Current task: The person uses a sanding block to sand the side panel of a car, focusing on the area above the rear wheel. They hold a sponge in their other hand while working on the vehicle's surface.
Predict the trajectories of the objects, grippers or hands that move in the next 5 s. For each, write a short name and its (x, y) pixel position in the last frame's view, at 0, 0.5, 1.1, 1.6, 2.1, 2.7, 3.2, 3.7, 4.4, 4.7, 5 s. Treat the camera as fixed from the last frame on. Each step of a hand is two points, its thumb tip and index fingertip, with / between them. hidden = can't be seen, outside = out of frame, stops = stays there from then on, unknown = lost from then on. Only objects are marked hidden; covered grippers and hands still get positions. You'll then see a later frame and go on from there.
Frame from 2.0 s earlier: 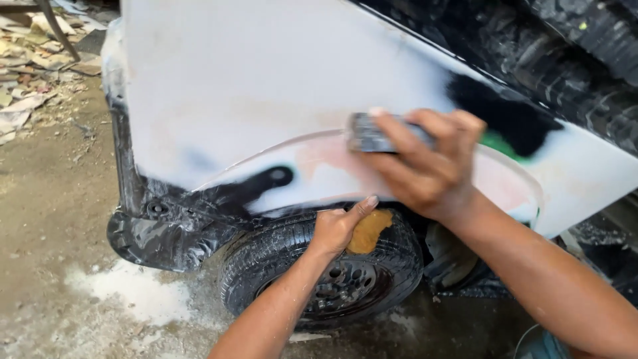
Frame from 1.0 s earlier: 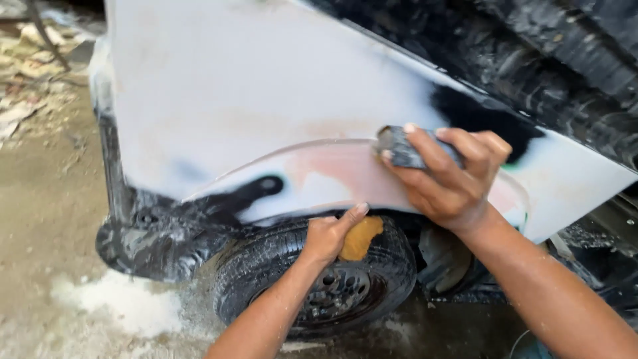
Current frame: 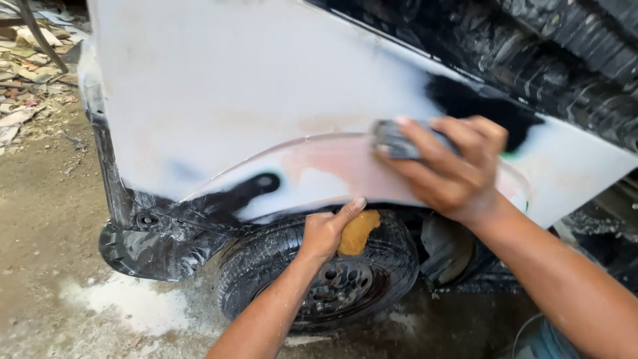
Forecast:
sanding block wrapped in gray sandpaper: (414, 141) (501, 151) (477, 280) (454, 273) (447, 302) (515, 295) (455, 298) (394, 267) (240, 218) (208, 218) (325, 176)
yellow sponge: (358, 232) (341, 273) (399, 279) (445, 285) (465, 307) (486, 330) (487, 322) (403, 296) (491, 133) (308, 235) (353, 266)
left hand: (363, 204)/(328, 232) (364, 255)/(350, 266) (268, 186)/(272, 197) (470, 298)/(438, 271) (453, 303)/(443, 300) (505, 292)/(502, 288) (454, 291)/(456, 293) (413, 286)/(394, 249) (260, 226)/(220, 193) (232, 218)/(179, 190) (341, 185)/(316, 150)
right hand: (381, 155)/(382, 152) (472, 165)/(472, 164) (464, 291)/(471, 279) (469, 282)/(455, 262) (518, 300)/(495, 285) (483, 332)/(478, 317) (480, 308)/(464, 301) (382, 301)/(386, 287) (476, 132)/(471, 120) (298, 233)/(287, 235) (335, 278)/(327, 257)

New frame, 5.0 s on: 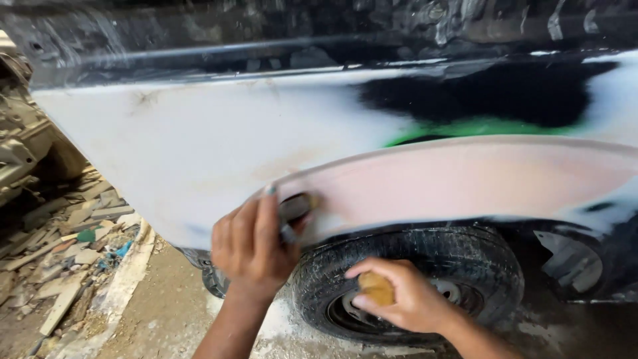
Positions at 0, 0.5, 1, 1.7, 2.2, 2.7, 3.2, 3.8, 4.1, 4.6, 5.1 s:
sanding block wrapped in gray sandpaper: (279, 217) (297, 189) (293, 187) (320, 177) (307, 184) (296, 184) (301, 184) (303, 190) (315, 184) stops
yellow sponge: (377, 288) (453, 258) stops
left hand: (300, 222)/(265, 194) (297, 187)/(295, 158) (318, 185)/(293, 157) (324, 181)/(310, 153) (324, 189)/(301, 150) (324, 188)/(296, 149) (324, 183)/(306, 149) (322, 184)/(301, 151) (329, 181)/(311, 144) (318, 184)/(308, 155) (313, 181)/(307, 158)
right hand: (354, 303)/(347, 280) (446, 243)/(430, 242) (444, 245)/(433, 238) (444, 247)/(433, 238) (443, 249)/(434, 240) (443, 246)/(437, 239) (444, 250)/(436, 240) (442, 250)/(436, 239) (441, 247)/(433, 240) stops

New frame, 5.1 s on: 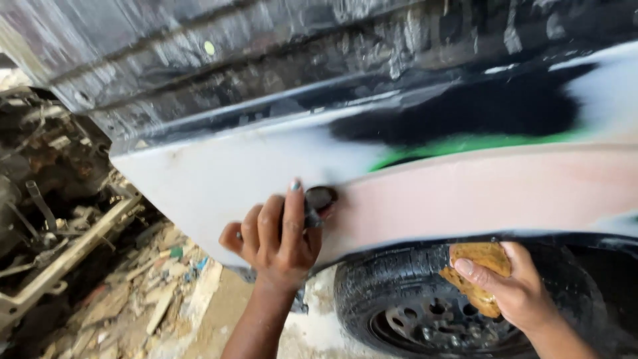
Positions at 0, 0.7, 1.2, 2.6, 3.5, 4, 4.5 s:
sanding block wrapped in gray sandpaper: (301, 208) (296, 211) (301, 209) (309, 200) (313, 201) (281, 215) (308, 201)
left hand: (299, 205)/(293, 186) (305, 208)/(290, 190) (300, 209)/(294, 187) (311, 202)/(306, 172) (311, 203)/(312, 172) (294, 213)/(281, 184) (308, 208)/(309, 171)

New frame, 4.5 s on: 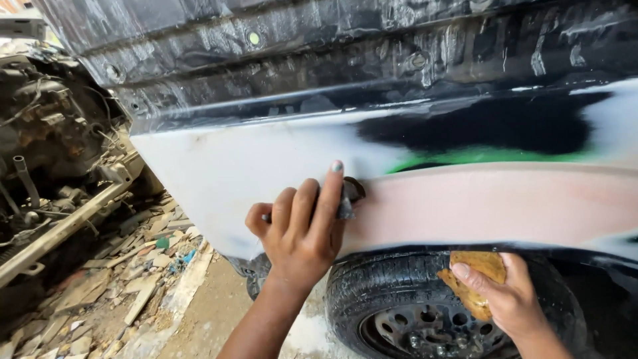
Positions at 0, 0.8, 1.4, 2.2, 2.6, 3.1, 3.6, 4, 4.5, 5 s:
sanding block wrapped in gray sandpaper: (327, 201) (296, 213) (337, 200) (319, 206) (321, 203) (287, 215) (340, 201) (312, 204) (312, 208) (312, 216)
left hand: (327, 208)/(329, 174) (308, 212)/(300, 186) (335, 203)/(337, 170) (330, 212)/(324, 180) (340, 206)/(328, 175) (309, 214)/(288, 190) (336, 201)/(336, 169) (321, 202)/(316, 172) (323, 205)/(316, 178) (318, 212)/(315, 186)
right hand: (460, 271)/(455, 272) (459, 274)/(456, 268) (459, 272)/(452, 267) (458, 273)/(455, 268) (459, 273)/(456, 272) (455, 274)/(455, 269) (456, 272)/(457, 272) (455, 271)/(452, 269) (452, 273)/(451, 277) (452, 272)/(463, 286)

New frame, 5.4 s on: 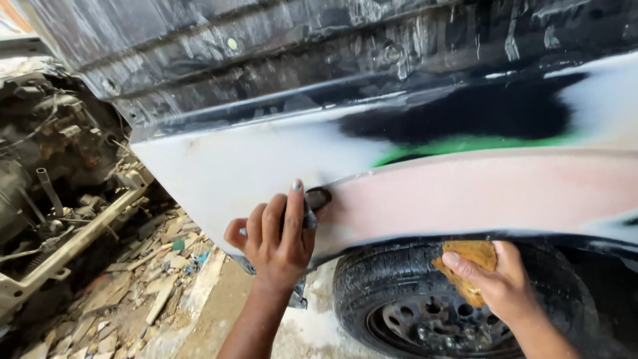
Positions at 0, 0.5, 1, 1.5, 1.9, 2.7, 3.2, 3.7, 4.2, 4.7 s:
sanding block wrapped in gray sandpaper: (299, 209) (295, 211) (291, 215) (299, 207) (333, 195) (326, 194) (293, 284) (280, 321) (409, 286) (388, 324)
yellow sponge: (468, 269) (467, 272) (466, 272) (466, 268) (466, 269) (410, 305) (399, 187) (310, 324) (458, 315) (428, 289)
left hand: (300, 204)/(297, 184) (299, 200)/(296, 187) (301, 207)/(292, 192) (299, 202)/(298, 182) (324, 206)/(330, 170) (340, 183)/(356, 151) unknown
right hand: (451, 261)/(457, 271) (449, 261)/(457, 277) (448, 259)/(451, 270) (449, 260)/(454, 269) (448, 259)/(451, 270) (405, 315)/(386, 257) (392, 172)/(384, 170) (303, 329)/(289, 315) (428, 305)/(427, 282) (411, 294)/(413, 274)

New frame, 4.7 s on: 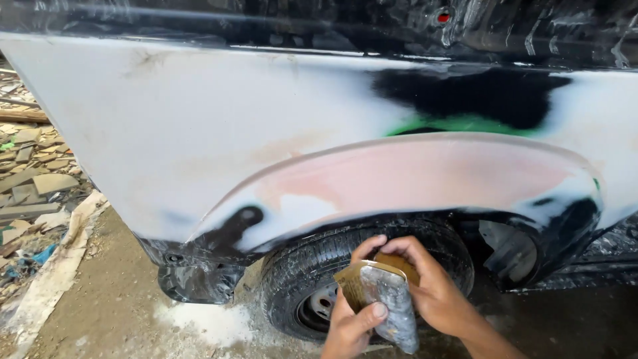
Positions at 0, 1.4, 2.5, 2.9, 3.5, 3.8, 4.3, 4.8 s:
sanding block wrapped in gray sandpaper: (384, 301) (382, 268) (370, 264) (372, 262) (468, 147) (377, 153) (348, 154) (347, 151)
yellow sponge: (399, 267) (361, 255) (357, 279) (368, 283) (341, 263) stops
left hand: (385, 307)/(382, 240) (387, 284)/(370, 260) (364, 271)/(376, 254) (369, 271)/(381, 256) (322, 230)/(337, 238) (318, 228)/(334, 229) (319, 229)/(331, 215) (322, 227)/(336, 219)
right hand: (385, 273)/(382, 253) (371, 282)/(393, 227) (376, 278)/(375, 241) (374, 289)/(371, 247) (446, 158)/(456, 142) (339, 167)/(337, 153) (319, 168)/(310, 157) (319, 163)/(309, 155)

